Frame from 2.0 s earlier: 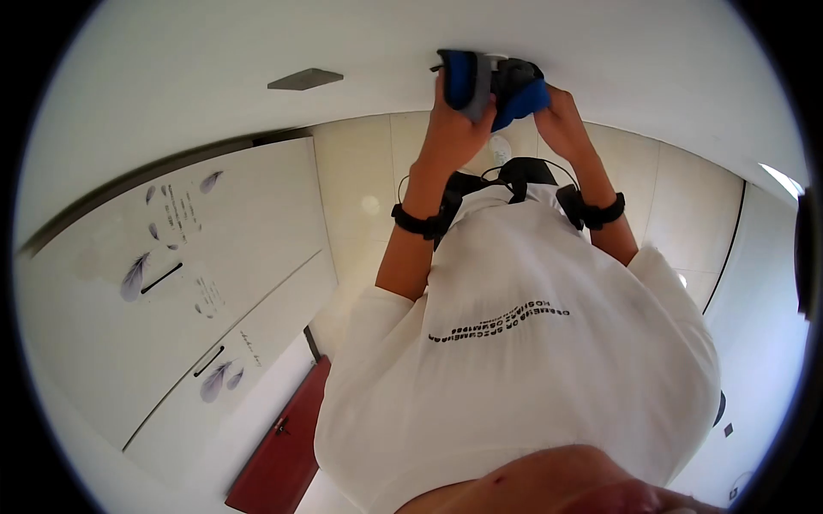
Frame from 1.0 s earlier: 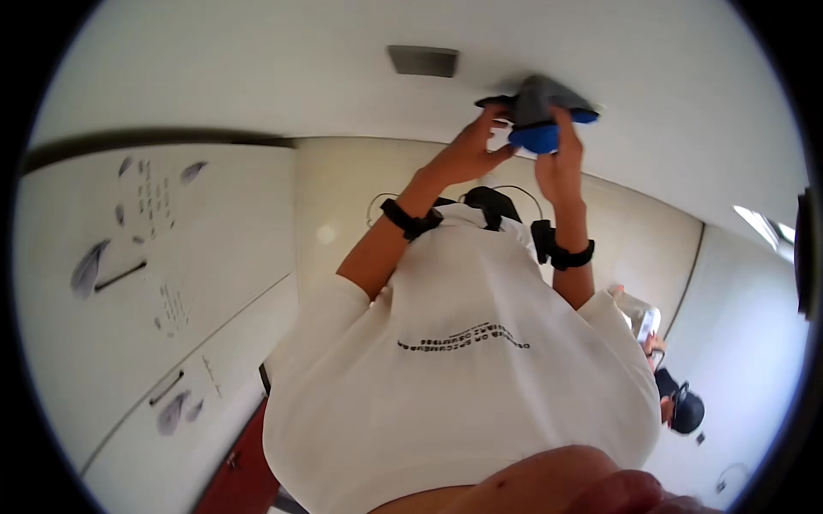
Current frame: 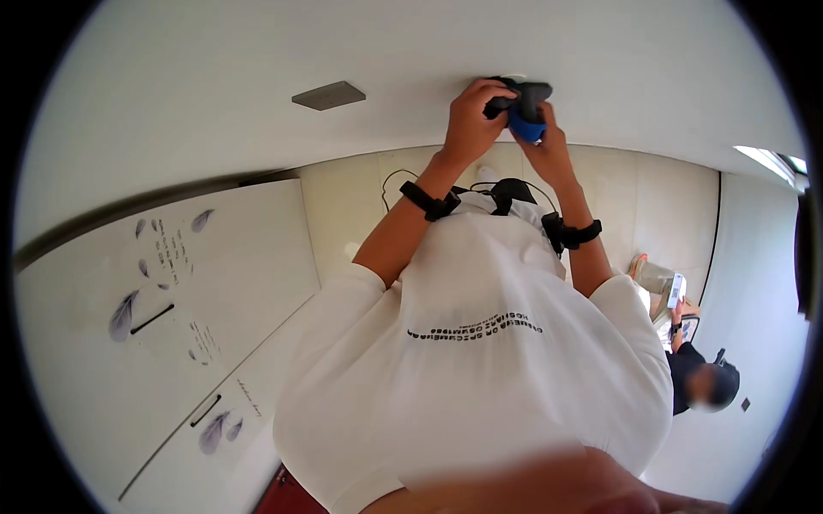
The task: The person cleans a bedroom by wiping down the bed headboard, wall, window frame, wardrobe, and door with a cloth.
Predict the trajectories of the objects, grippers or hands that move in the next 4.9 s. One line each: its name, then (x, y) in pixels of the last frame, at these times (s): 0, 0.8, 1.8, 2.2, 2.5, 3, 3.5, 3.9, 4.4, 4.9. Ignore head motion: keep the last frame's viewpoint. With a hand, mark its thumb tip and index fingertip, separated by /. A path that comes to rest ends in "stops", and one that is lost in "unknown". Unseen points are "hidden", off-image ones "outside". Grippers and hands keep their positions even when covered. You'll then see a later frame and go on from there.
blue and gray cleaning cloth: (525, 107) (509, 107) (512, 106) (504, 154) (414, 155) (305, 239) (254, 293) (230, 293) (169, 400) (239, 330)
left hand: (501, 104)/(508, 86) (489, 101)/(482, 101) (498, 111)/(493, 98) (502, 140)/(497, 125) (416, 178)/(402, 149) (303, 259)/(292, 255) (258, 303)/(265, 281) (256, 309)/(255, 300) (190, 436)/(180, 442) (245, 345)/(235, 349)
right hand: (518, 132)/(528, 98) (514, 117)/(522, 89) (516, 128)/(512, 91) (508, 146)/(502, 126) (425, 165)/(420, 143) (280, 233)/(303, 211) (223, 293)/(239, 283) (218, 314)/(224, 294) (146, 391)/(148, 377) (229, 333)/(228, 326)

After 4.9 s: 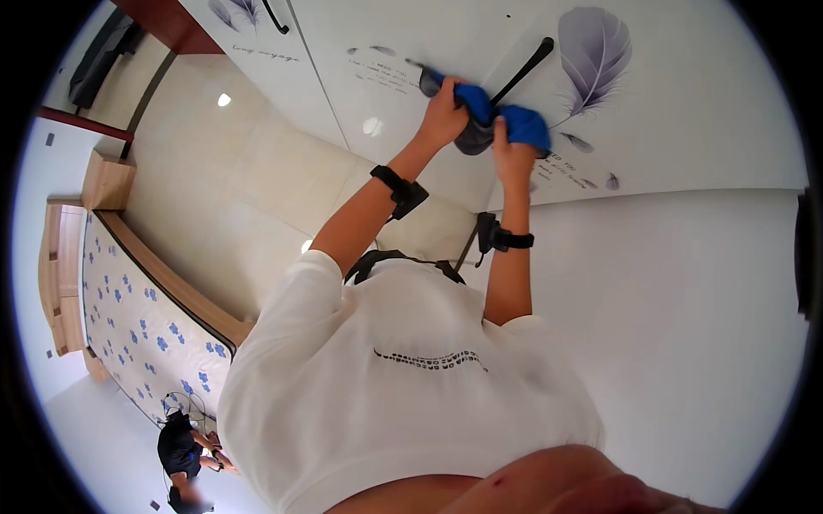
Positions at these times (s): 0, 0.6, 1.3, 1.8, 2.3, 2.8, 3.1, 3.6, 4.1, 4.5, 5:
blue and gray cleaning cloth: (489, 118) (550, 101) (493, 137) (552, 93) (533, 98) (516, 120) (531, 109) (490, 137) (485, 126) (482, 130) (529, 116)
left hand: (463, 100)/(465, 82) (517, 117)/(530, 113) (446, 158)/(444, 144) (517, 122)/(497, 90) (492, 121)/(475, 113) (477, 126)/(469, 118) (498, 123)/(490, 110) (473, 148)/(462, 141) (468, 143)/(456, 126) (449, 147)/(446, 145) (504, 120)/(503, 87)
right hand: (501, 114)/(504, 115) (543, 91)/(555, 77) (494, 130)/(500, 117) (543, 70)/(553, 69) (517, 106)/(534, 84) (508, 126)/(512, 112) (521, 127)/(530, 111) (489, 144)/(491, 125) (481, 131)/(483, 109) (481, 142)/(482, 129) (507, 130)/(524, 106)

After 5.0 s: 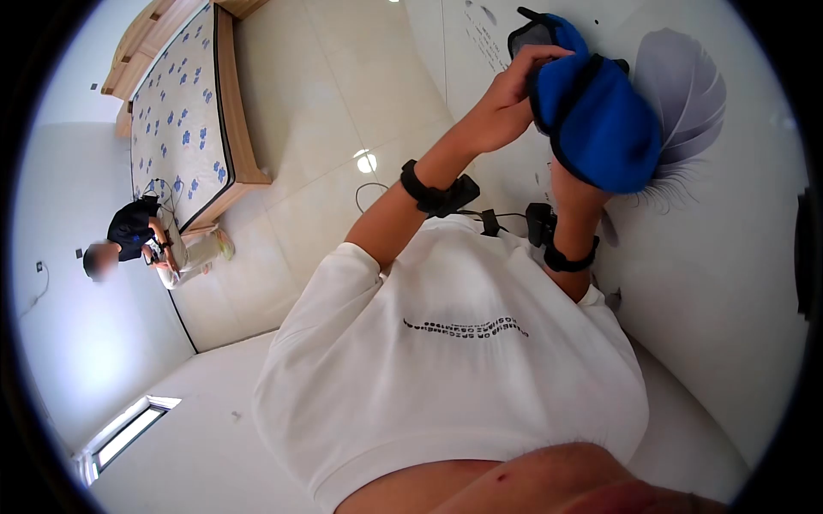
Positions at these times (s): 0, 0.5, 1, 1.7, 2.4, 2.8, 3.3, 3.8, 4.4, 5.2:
blue and gray cleaning cloth: (589, 113) (548, 131) (597, 126) (604, 144) (534, 49) (492, 17) outside outside outside outside
white wardrobe door with feather print: (427, 32) (427, 32) (427, 32) (427, 32) (427, 32) (427, 32) (427, 32) (427, 32) (427, 32) outside
left hand: (552, 93)/(571, 53) (528, 139)/(533, 106) (555, 125)/(565, 89) (558, 107)/(549, 35) outside outside outside outside outside outside
right hand: (556, 119)/(590, 97) (531, 125)/(542, 114) (571, 109)/(605, 83) (577, 152)/(610, 135) (523, 53)/(540, 31) (484, 9)/outside outside outside outside outside

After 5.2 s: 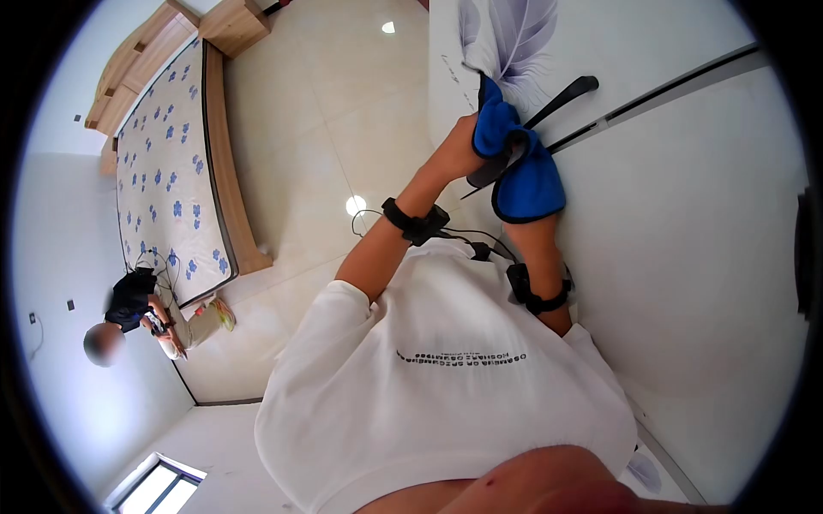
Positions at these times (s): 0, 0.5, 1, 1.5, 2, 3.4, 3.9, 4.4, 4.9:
blue and gray cleaning cloth: (517, 161) (513, 153) (422, 148) (301, 83) (316, 119) (292, 50) (307, 16) outside outside
white wardrobe door with feather print: (540, 64) (519, 63) (444, 59) (334, 22) (327, 4) outside stops
left hand: (510, 137)/(514, 125) (510, 143)/(510, 117) (401, 127)/(404, 114) (284, 89)/(290, 71) (303, 113)/(301, 104) (294, 43)/(273, 44) (295, 57)/(288, 41) unknown
right hand: (508, 169)/(516, 144) (512, 168)/(518, 156) (422, 159)/(427, 122) (278, 96)/(286, 48) (303, 121)/(305, 95) (321, 26)/(314, 18) (303, 5)/(302, 1) outside outside

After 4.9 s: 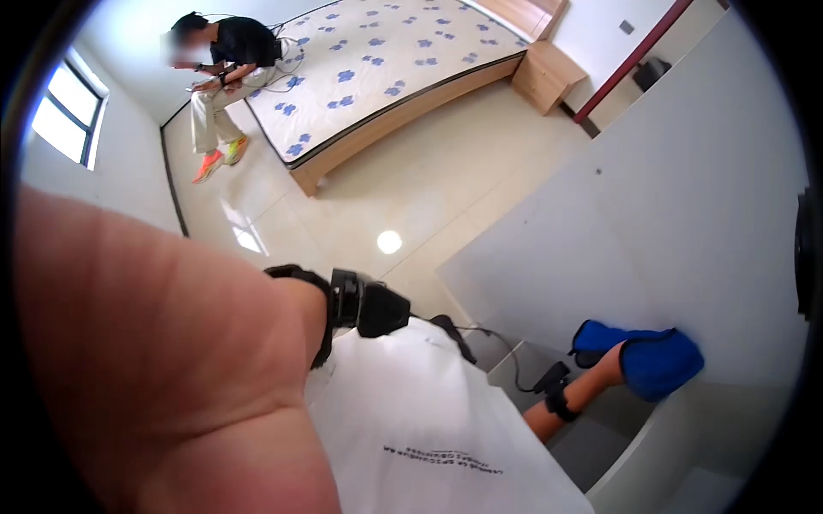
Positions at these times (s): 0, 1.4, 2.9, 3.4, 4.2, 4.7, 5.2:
blue and gray cleaning cloth: (646, 357) (587, 295) (520, 219) (475, 263) (515, 231) (482, 254) (453, 285)
right hand: (625, 310)/(652, 313) (530, 289)/(565, 274) (496, 247)/(511, 226) (479, 283)/(486, 266) (463, 262)/(480, 248) (451, 311)/(463, 280) (450, 330)/(467, 299)

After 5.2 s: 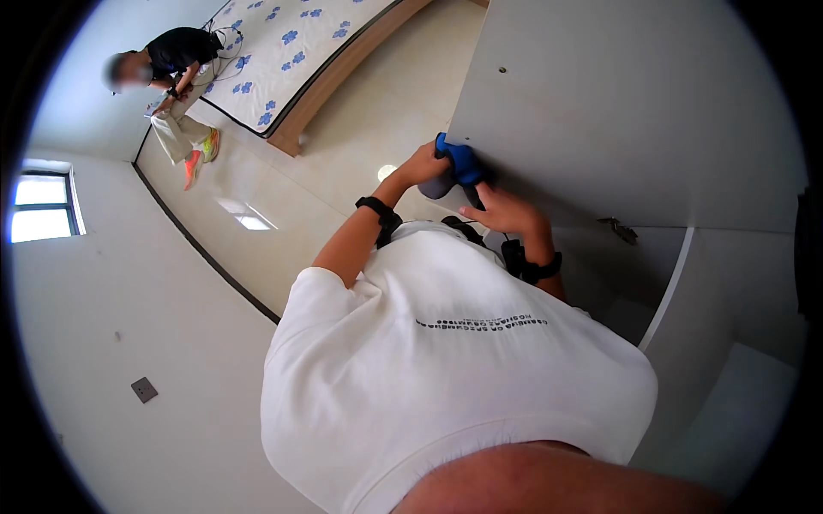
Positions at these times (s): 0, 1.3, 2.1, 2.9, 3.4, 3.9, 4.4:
blue and gray cleaning cloth: (455, 167) (468, 141) (505, 130) (569, 166) (598, 192) (594, 159) (534, 160)
left hand: (444, 159)/(457, 142) (461, 138)/(467, 127) (492, 85)/(498, 76) (559, 170)/(581, 163) (609, 207)/(620, 200) (561, 137)/(582, 129) (514, 136)/(509, 135)
right hand: (463, 207)/(472, 176) (452, 150)/(465, 98) (512, 137)/(527, 119) (573, 187)/(603, 194) (624, 209)/(642, 225) (636, 213)/(648, 224) (543, 166)/(544, 154)

